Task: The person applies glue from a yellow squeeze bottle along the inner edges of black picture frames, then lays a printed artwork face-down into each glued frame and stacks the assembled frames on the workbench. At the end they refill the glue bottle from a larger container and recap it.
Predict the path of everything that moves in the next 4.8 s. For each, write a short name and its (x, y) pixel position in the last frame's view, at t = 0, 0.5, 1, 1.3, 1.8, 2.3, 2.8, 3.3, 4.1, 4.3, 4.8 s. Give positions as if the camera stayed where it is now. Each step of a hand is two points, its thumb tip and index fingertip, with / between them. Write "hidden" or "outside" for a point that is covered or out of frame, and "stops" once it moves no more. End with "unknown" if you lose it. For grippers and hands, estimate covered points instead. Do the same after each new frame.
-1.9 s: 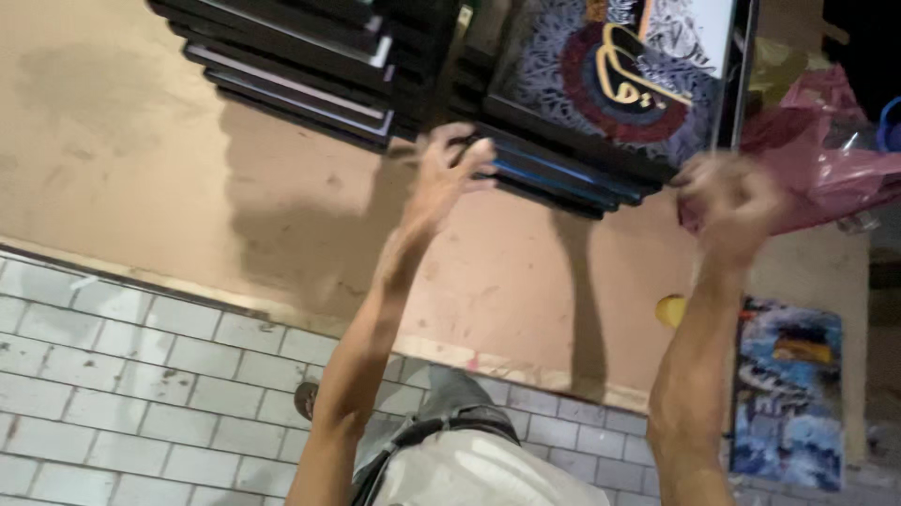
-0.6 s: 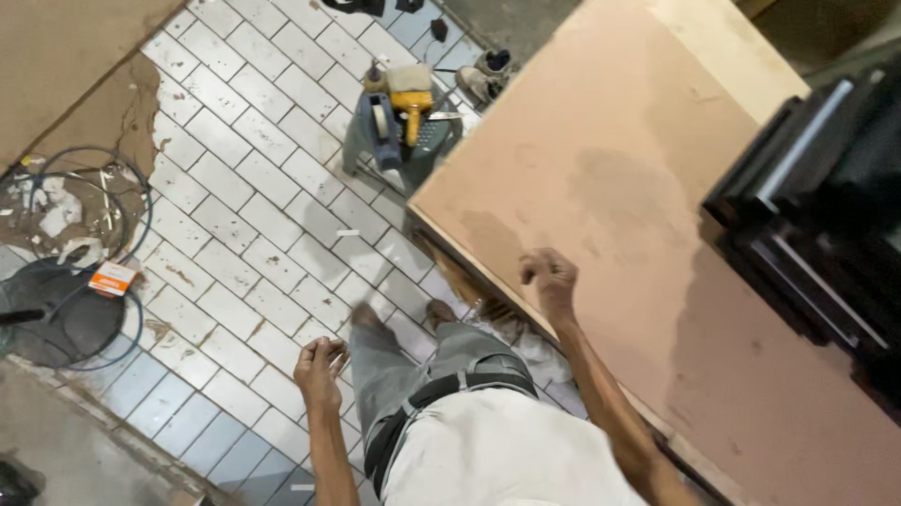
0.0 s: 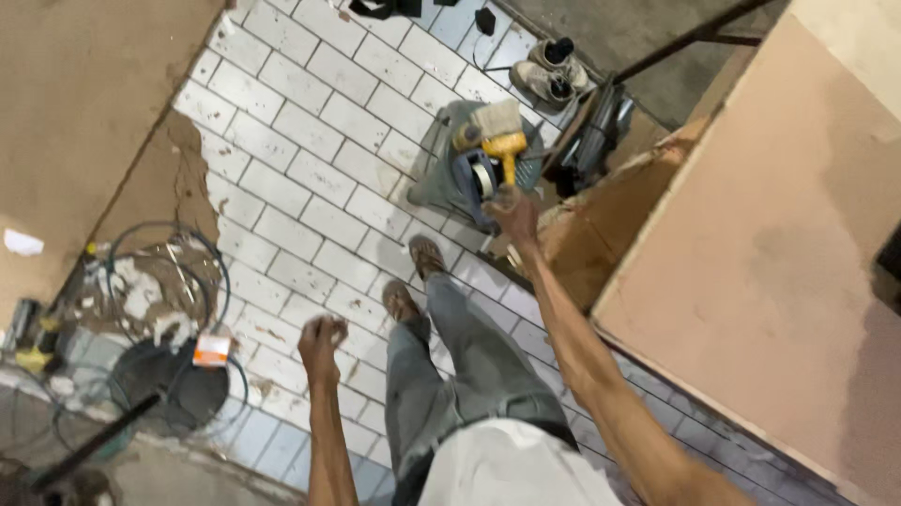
large crusty yellowish glue bottle: (465, 138) (464, 141) (512, 133) (699, 315) outside outside outside outside outside outside outside
purple nozzle cap: (472, 131) (474, 141) (582, 125) (828, 335) outside outside outside outside outside outside outside
left hand: (327, 306)/(330, 305) (355, 326)/(359, 330) (414, 223)/(401, 208) (674, 352)/(709, 291) outside outside outside outside outside outside outside
right hand: (474, 195)/(497, 174) (453, 137)/(468, 116) (540, 127)/(552, 132) (729, 348)/(760, 308) outside outside outside outside outside outside outside

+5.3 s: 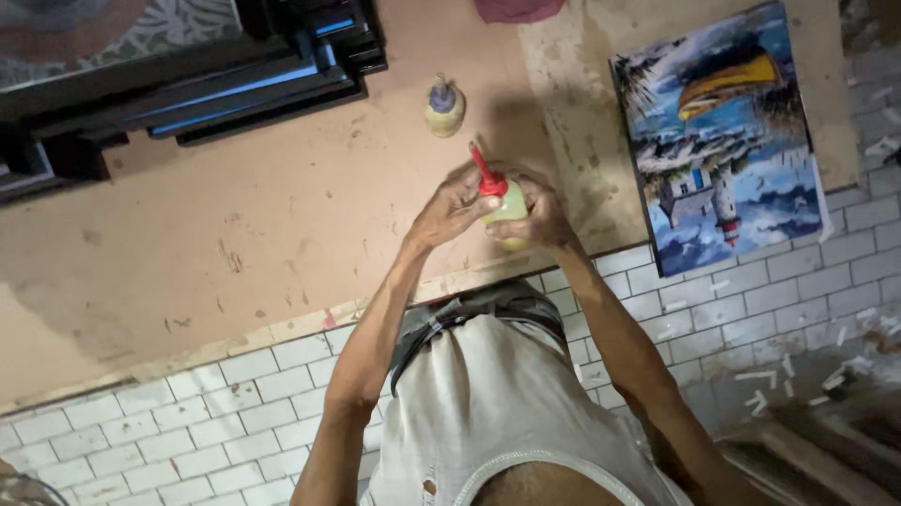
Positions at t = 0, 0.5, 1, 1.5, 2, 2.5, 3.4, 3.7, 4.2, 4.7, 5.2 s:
large crusty yellowish glue bottle: (443, 114) (443, 114) (443, 114) (443, 114) (443, 114) (443, 114) (507, 153) (513, 161) (562, 169) (543, 153) (536, 152)
purple nozzle cap: (442, 96) (442, 96) (442, 96) (442, 96) (442, 96) (442, 96) (472, 122) (354, 99) (355, 223) stops
small yellow squeeze bottle: (507, 214) (507, 297) (512, 210) (503, 194) (465, 187) (460, 193) stops
red nozzle cap: (489, 179) (500, 250) (503, 196) (489, 180) (368, 159) (371, 168) (373, 185) stops
left hand: (497, 199)/(506, 178) (486, 271)/(504, 256) (512, 222)/(495, 173) (501, 197)/(490, 154) (412, 151)/(397, 166) (398, 171)/(361, 149) (486, 162)/(489, 116) (409, 123)/(406, 121) (353, 235)/(337, 232) (361, 235)/(341, 226) (366, 235)/(342, 230)
right hand: (496, 236)/(490, 194) (498, 326)/(473, 278) (488, 233)/(509, 177) (481, 208)/(500, 161) (450, 196)/(461, 173) (482, 183)/(502, 138) (479, 186)/(490, 122) (485, 184)/(524, 129) (563, 206)/(566, 145) (551, 181)/(536, 131) (549, 169)/(511, 135)

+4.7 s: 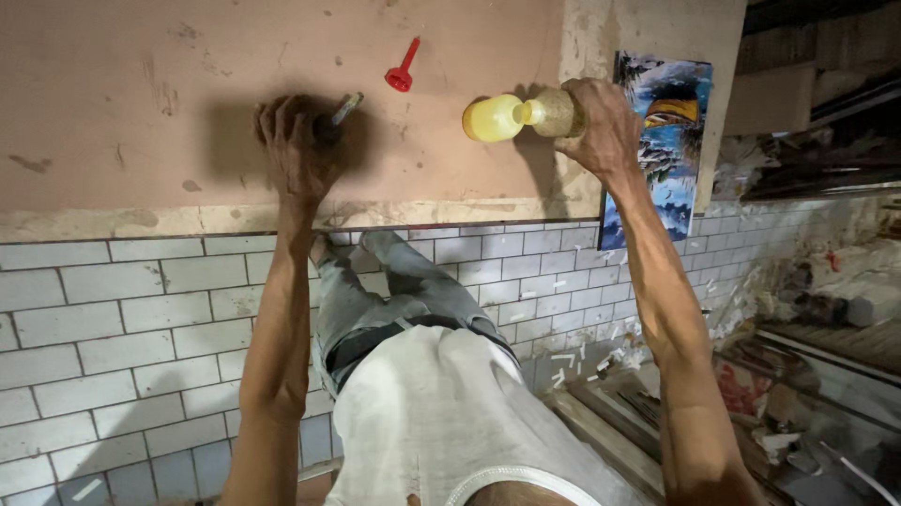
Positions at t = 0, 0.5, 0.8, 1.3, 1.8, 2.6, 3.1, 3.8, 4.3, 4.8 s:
large crusty yellowish glue bottle: (552, 112) (560, 106) (562, 102) (563, 95) (560, 95) (554, 96) (548, 105) (554, 122) stops
purple nozzle cap: (335, 119) (335, 120) (338, 118) (339, 115) (337, 114) (332, 114) (326, 119) (344, 126) (355, 128) (342, 114)
left hand: (336, 130)/(315, 110) (347, 133)/(320, 116) (344, 132)/(322, 119) (346, 130)/(323, 114) (346, 127)/(322, 112) (345, 127)/(319, 112) (333, 133)/(311, 109) (349, 146)/(334, 112) (358, 151)/(343, 115) (363, 152)/(339, 94)
right hand: (553, 140)/(567, 87) (570, 125)/(560, 79) (572, 125)/(561, 78) (577, 110)/(560, 69) (576, 111)/(560, 68) (568, 102)/(554, 72) (547, 107)/(537, 74) (555, 124)/(546, 95) (560, 129)/(555, 103) (557, 124)/(553, 97)

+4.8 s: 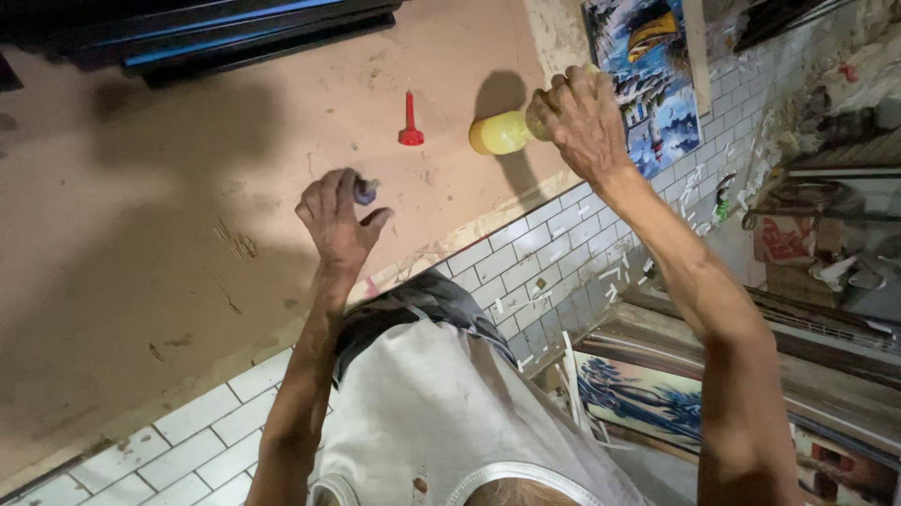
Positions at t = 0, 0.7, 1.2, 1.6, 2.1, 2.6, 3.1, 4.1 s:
large crusty yellowish glue bottle: (552, 112) (553, 105) (559, 109) (597, 101) (734, 71) outside outside outside
small yellow squeeze bottle: (498, 134) (498, 117) (512, 134) (529, 145) (620, 127) (720, 165) (754, 207) (840, 187)
left hand: (392, 210)/(356, 173) (537, 145)/(528, 98) (530, 167)/(517, 97) (537, 168)/(531, 114) (606, 167)/(635, 72) (698, 183)/(768, 86) (725, 219)/(823, 124) (783, 213)/outside
right hand: (552, 115)/(540, 92) (558, 113)/(546, 66) (548, 126)/(587, 80) (591, 113)/(625, 69) (733, 89)/(781, 20) outside outside outside

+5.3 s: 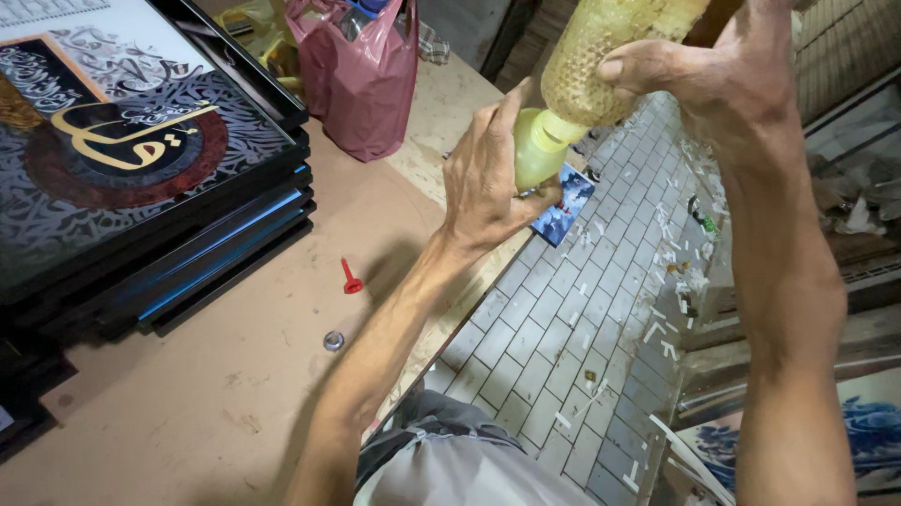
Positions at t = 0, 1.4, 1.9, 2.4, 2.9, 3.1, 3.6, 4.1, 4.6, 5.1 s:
large crusty yellowish glue bottle: (612, 53) outside outside (599, 71) (602, 93) (614, 81) (630, 53) (575, 115) (538, 198) (537, 212)
small yellow squeeze bottle: (536, 149) (561, 75) (574, 61) (529, 172) (535, 177) (545, 165) (560, 144) (525, 181) (497, 242) (490, 250)
left hand: (552, 181)/(521, 84) (586, 109)/outside (607, 105)/outside (541, 195)/(512, 110) (552, 211)/(521, 121) (562, 203)/(528, 108) (575, 181)/(540, 81) (531, 213)/(508, 133) (495, 267)/(484, 206) (497, 275)/(480, 214)
right hand: (621, 63)/outside (680, 6)/outside outside (615, 72)/(611, 21) (623, 98)/(627, 80) (641, 87)/(646, 85) (655, 47)/(661, 46) (592, 114)/(594, 108) (541, 199)/(542, 180) (534, 216)/(545, 189)

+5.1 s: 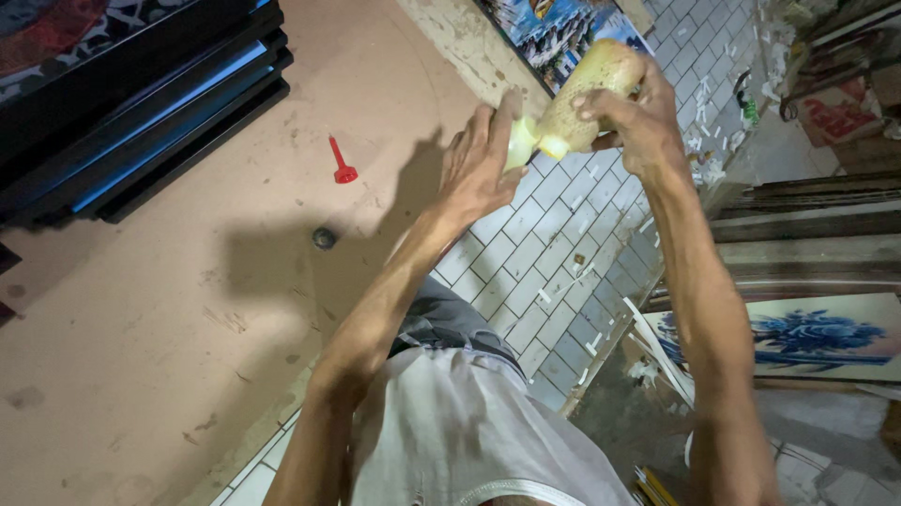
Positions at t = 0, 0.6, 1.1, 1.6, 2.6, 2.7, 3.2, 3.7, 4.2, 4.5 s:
large crusty yellowish glue bottle: (590, 96) (546, 165) (469, 220) (468, 231) (473, 234) (474, 236) (511, 248) (507, 245) (506, 272) (510, 303)
purple nozzle cap: (324, 238) (324, 238) (285, 219) (303, 223) (415, 223) (415, 223) (444, 229) (447, 220) (466, 238) (478, 254)
small yellow squeeze bottle: (518, 143) (427, 166) (420, 171) stops
left hand: (521, 173)/(513, 89) (442, 187)/(403, 136) (317, 233)/(298, 214) (326, 226)/(320, 221) (426, 240)/(420, 218) (426, 243)/(420, 217) (462, 250)/(459, 221) (462, 243)/(463, 211) (475, 263)/(480, 234) (475, 279)/(490, 251)
right hand: (586, 102)/(609, 59) (576, 155)/(528, 156) (494, 212)/(458, 205) (492, 232)/(464, 219) (482, 238)/(473, 221) (480, 241)/(473, 223) (503, 259)/(527, 237) (502, 262)/(508, 231) (500, 292)/(519, 241) (512, 323)/(491, 268)

